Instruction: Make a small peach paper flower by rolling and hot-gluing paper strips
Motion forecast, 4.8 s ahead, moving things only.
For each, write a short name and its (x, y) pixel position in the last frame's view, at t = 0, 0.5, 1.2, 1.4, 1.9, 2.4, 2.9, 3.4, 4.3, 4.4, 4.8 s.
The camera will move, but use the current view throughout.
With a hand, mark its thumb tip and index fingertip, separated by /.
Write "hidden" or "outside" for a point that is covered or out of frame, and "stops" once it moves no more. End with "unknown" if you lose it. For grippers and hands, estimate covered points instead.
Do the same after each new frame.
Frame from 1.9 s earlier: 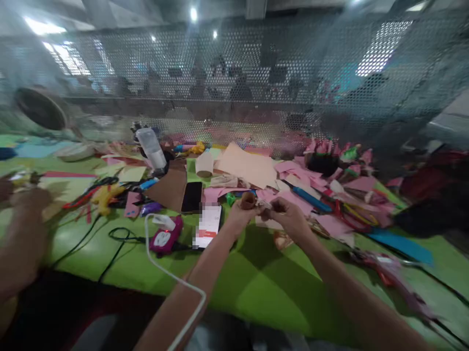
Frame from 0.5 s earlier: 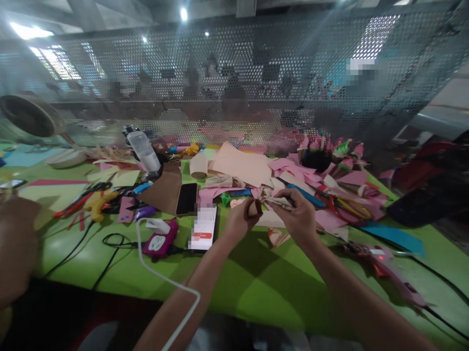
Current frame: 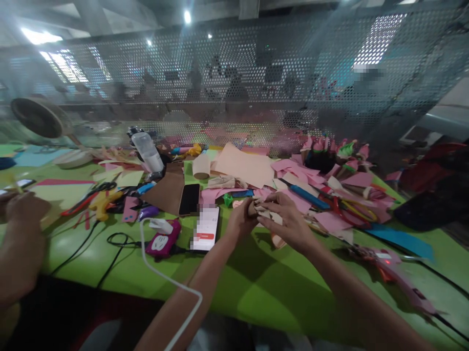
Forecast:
right hand: (258, 217)/(254, 211) (255, 225)/(254, 221) (264, 213)/(258, 211) (264, 213)/(259, 209) (253, 222)/(250, 218) (257, 216)/(252, 205) (257, 219)/(253, 213) (255, 223)/(250, 217) stops

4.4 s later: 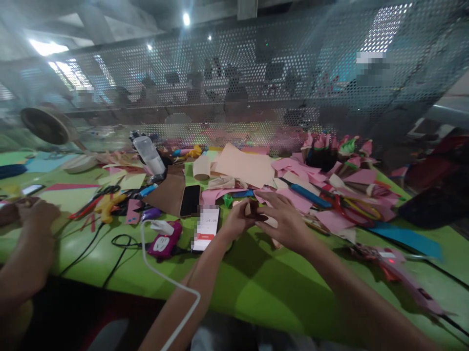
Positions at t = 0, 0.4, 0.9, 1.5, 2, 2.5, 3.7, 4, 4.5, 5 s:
brownish rolled paper flower: (251, 209) (251, 208) (250, 208) (250, 208) (252, 208) (253, 207) (233, 183) hidden hidden hidden
pale peach paper strip: (220, 183) (220, 183) (220, 183) (220, 183) (220, 183) (220, 183) hidden hidden hidden (261, 178)
right hand: (259, 220)/(253, 215) (259, 224)/(250, 217) (257, 226)/(247, 218) (255, 222)/(250, 215) (254, 223)/(248, 215) (258, 215)/(253, 209) (266, 213)/(267, 214) (266, 211)/(266, 206) (269, 208)/(265, 202) (271, 196)/(271, 186)

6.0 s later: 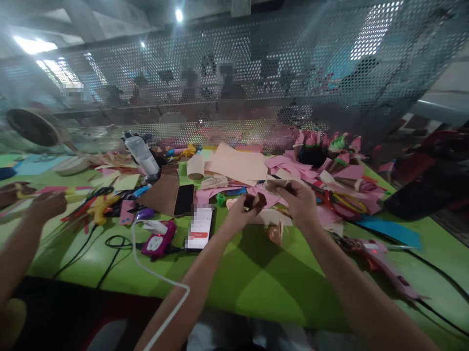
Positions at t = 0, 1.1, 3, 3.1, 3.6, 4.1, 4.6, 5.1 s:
pale peach paper strip: (273, 185) (260, 205) hidden hidden hidden hidden hidden hidden
right hand: (274, 188)/(272, 184) (257, 205)/(253, 205) (251, 212)/(247, 203) (252, 211)/(248, 202) (255, 211)/(250, 208) (254, 209)/(248, 198) (256, 208)/(248, 202) (251, 212)/(245, 205)

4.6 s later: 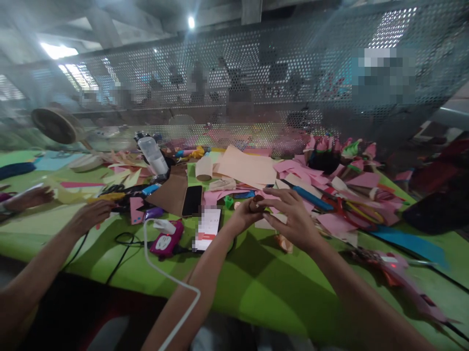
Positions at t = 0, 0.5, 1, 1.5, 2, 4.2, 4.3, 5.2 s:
right hand: (266, 212)/(258, 206) (260, 216)/(255, 209) (262, 216)/(256, 205) (258, 218)/(254, 212) (265, 214)/(263, 212) (265, 210)/(261, 208) (264, 209)/(262, 210) (257, 221)/(254, 215)

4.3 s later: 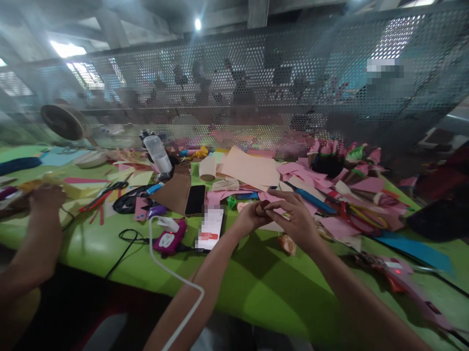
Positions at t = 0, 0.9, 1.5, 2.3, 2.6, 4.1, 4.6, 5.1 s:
small peach paper cone: (288, 244) (288, 244) (288, 244) (288, 244) (288, 244) (290, 241) (283, 215) (285, 203)
left hand: (277, 222)/(270, 211) (273, 220)/(270, 210) (275, 222)/(266, 207) (277, 223)/(268, 209) (278, 224)/(267, 210) (273, 210)/(264, 208) (280, 211)/(274, 214) (280, 217)/(270, 214)
right hand: (269, 210)/(266, 211) (261, 222)/(258, 215) (269, 215)/(265, 213) (264, 220)/(258, 214) (266, 216)/(261, 206) (291, 236)/(282, 240) (284, 209)/(279, 215) (275, 208)/(275, 203)

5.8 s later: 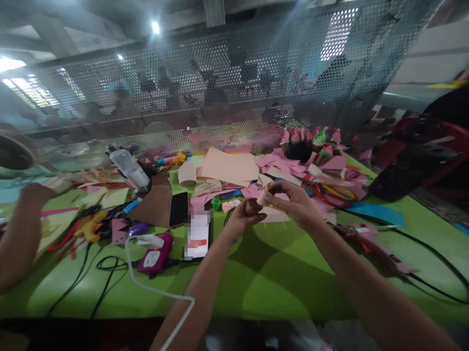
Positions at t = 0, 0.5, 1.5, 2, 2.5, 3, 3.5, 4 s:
right hand: (264, 196)/(265, 192) (257, 203)/(259, 200) (256, 200)/(259, 199) (255, 200)/(259, 198) (254, 202)/(257, 200) (257, 206)/(261, 207) (261, 209)/(261, 209) (256, 211)/(258, 211)

